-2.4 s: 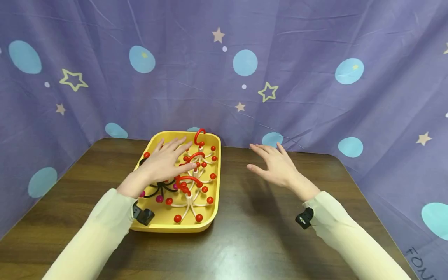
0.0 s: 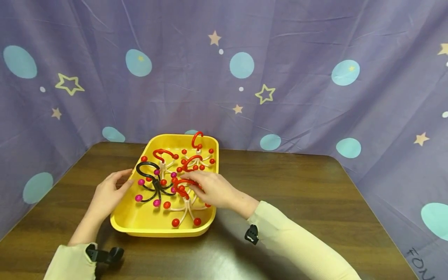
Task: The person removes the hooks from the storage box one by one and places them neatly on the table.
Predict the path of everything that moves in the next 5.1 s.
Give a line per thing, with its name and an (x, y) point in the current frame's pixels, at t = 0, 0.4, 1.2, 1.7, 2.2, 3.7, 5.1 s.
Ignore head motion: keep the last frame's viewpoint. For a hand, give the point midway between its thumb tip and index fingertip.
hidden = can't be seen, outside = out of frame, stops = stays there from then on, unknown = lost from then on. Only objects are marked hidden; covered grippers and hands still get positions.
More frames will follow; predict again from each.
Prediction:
white multi-arm hanger with red hook: (187, 204) (187, 203) (188, 201) (193, 189) (206, 180) (237, 163) (239, 161)
right hand: (180, 183) (178, 183) (178, 178) (183, 166) (197, 154) (233, 139) (236, 140)

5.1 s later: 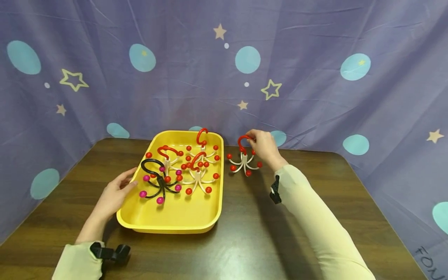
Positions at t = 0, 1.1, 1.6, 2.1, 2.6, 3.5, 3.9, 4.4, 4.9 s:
white multi-arm hanger with red hook: (198, 176) (198, 176) (198, 176) (198, 176) (199, 178) (205, 168) (218, 167) (231, 166) (242, 169)
right hand: (241, 137) (221, 139) (194, 155) (189, 163) (189, 161) (196, 145) (209, 141) (224, 141) (236, 142)

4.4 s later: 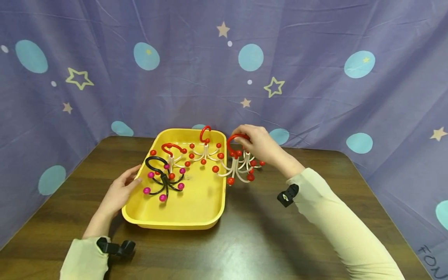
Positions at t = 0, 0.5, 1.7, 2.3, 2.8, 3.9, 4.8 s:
white multi-arm hanger with red hook: (234, 163) (245, 166) (249, 174) stops
right hand: (227, 139) (239, 140) (244, 152) (242, 153) (235, 148) (178, 153) (152, 156)

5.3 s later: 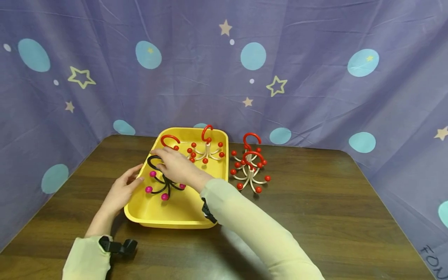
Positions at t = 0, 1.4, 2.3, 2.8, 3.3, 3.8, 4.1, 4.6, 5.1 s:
black multi-arm hanger with pink balls: (167, 178) (173, 178) (194, 178) (207, 175) (223, 178) (240, 182) (248, 184) (252, 191) (250, 193)
right hand: (148, 159) (154, 160) (177, 158) (193, 153) (213, 154) (232, 158) (240, 162) (244, 170) (244, 174)

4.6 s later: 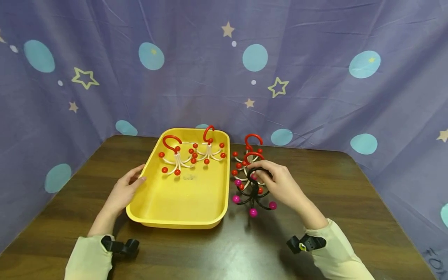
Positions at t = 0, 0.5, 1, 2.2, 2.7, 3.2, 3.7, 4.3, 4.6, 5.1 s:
right hand: (246, 170) (245, 174) (242, 178) (229, 170) (200, 162) (181, 151) (176, 142) (169, 138) (165, 141) (168, 141)

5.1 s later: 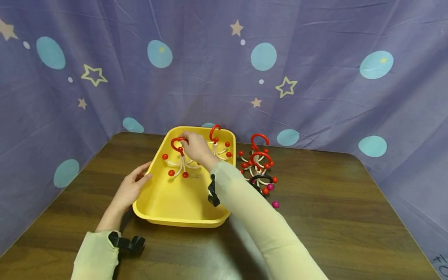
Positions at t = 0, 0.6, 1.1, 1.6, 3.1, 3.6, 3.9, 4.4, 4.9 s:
white multi-arm hanger with red hook: (183, 159) (182, 161) (185, 158) (197, 149) (261, 135) (276, 140) (282, 141) (289, 147) (287, 152)
right hand: (174, 140) (172, 139) (174, 134) (188, 123) (265, 104) (283, 109) (291, 113) (296, 120) (290, 130)

